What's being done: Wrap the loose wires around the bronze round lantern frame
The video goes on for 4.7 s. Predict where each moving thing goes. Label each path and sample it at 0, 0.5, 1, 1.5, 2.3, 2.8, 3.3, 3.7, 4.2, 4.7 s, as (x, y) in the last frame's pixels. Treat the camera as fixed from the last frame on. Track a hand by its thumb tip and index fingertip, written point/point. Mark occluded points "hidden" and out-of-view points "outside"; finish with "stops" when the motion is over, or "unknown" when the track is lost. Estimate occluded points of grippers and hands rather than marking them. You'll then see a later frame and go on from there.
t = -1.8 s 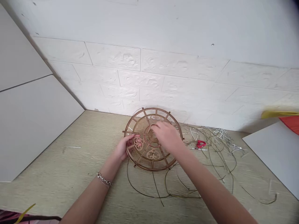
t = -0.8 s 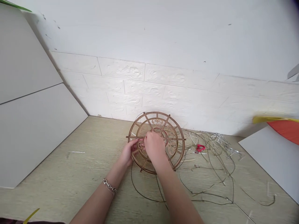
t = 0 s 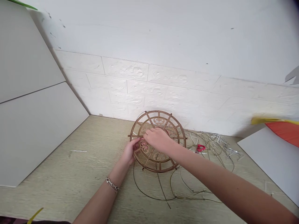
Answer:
bronze round lantern frame: (158, 141) (156, 140) (156, 139) (156, 140) (155, 139) (155, 136) stops
right hand: (148, 138)/(147, 139) (147, 136)/(145, 137) (152, 135)/(148, 137) (151, 135)/(148, 138) (151, 135)/(149, 137) (145, 137)/(145, 136) (148, 133)/(147, 134) (147, 135)/(147, 136) (147, 132)/(147, 135) (146, 134)/(146, 136)

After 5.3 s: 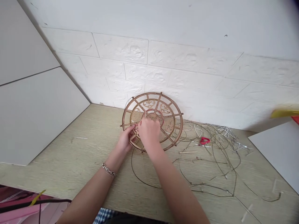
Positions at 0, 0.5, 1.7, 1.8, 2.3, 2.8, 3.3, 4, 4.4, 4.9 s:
right hand: (143, 121)/(143, 124) (146, 122)/(146, 126) (152, 131)/(151, 133) (150, 132)/(150, 134) (150, 130)/(151, 132) (150, 131)/(149, 133) (150, 130)/(150, 133) (149, 130)/(149, 133) (149, 129)/(147, 128) (199, 118)/(192, 118)

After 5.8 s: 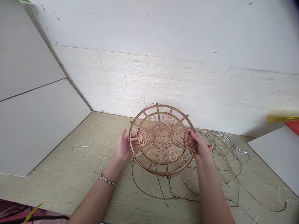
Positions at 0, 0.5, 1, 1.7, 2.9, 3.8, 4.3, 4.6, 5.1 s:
bronze round lantern frame: (162, 139) (165, 125) (156, 128) (156, 129) (154, 130) (152, 129) stops
left hand: (127, 129)/(140, 132) (127, 132)/(141, 131) (140, 135)/(141, 133) (141, 136)/(141, 135) (141, 136)/(140, 135) (138, 134)/(138, 133) stops
right hand: (191, 132)/(188, 131) (193, 132)/(190, 130) (181, 133)/(179, 131) (152, 135)/(153, 138) (153, 136)/(152, 139) (151, 135)/(149, 137) (148, 134)/(147, 136) (146, 135)/(146, 136) (149, 135)/(148, 138)

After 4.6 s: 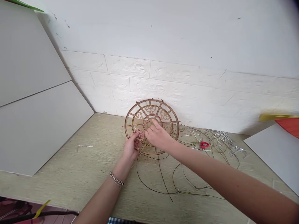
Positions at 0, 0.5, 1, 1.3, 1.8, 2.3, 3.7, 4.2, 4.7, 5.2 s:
bronze round lantern frame: (152, 126) (153, 127) (152, 125) (151, 125) (152, 125) (155, 126) (149, 124) (149, 124) (152, 125) (162, 139)
left hand: (139, 132)/(140, 131) (141, 133)/(140, 132) (140, 132)/(140, 131) (139, 132)/(139, 131) (139, 132)/(139, 130) (140, 132)/(140, 131) (137, 131)/(137, 129) (136, 131)/(137, 129) (137, 131)/(137, 130) (143, 137)/(143, 135)
right hand: (149, 133)/(149, 135) (152, 133)/(151, 137) (152, 130)/(151, 134) (150, 130)/(150, 133) (153, 130)/(150, 133) (165, 131)/(163, 132) (159, 130)/(158, 132) (157, 128)/(158, 131) (184, 118)/(182, 118) (190, 129)/(184, 130)

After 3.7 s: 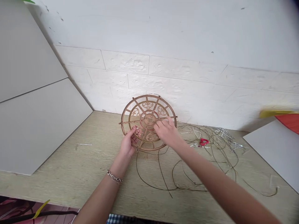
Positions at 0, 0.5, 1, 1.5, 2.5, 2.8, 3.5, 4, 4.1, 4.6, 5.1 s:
bronze round lantern frame: (149, 122) (149, 122) (151, 123) (161, 137) (167, 125) (167, 124) (158, 125) (158, 126) (157, 126) (157, 127) (153, 124)
left hand: (137, 129)/(137, 127) (136, 129)/(136, 127) (136, 129)/(136, 128) (143, 135)/(143, 133) (137, 129)/(143, 127) (144, 132)/(142, 130) (141, 132)/(143, 128) (140, 130)/(142, 127) (140, 130)/(142, 127) (140, 131)/(142, 128) (138, 130)/(140, 126)
right hand: (159, 128)/(158, 130) (157, 126)/(157, 129) (184, 116)/(182, 116) (190, 126)/(184, 128) (194, 132)/(189, 130) (193, 133)/(188, 131) (182, 129)/(185, 123) (163, 131)/(164, 134) (163, 131)/(164, 134) (165, 131)/(163, 134) (162, 130)/(160, 133)

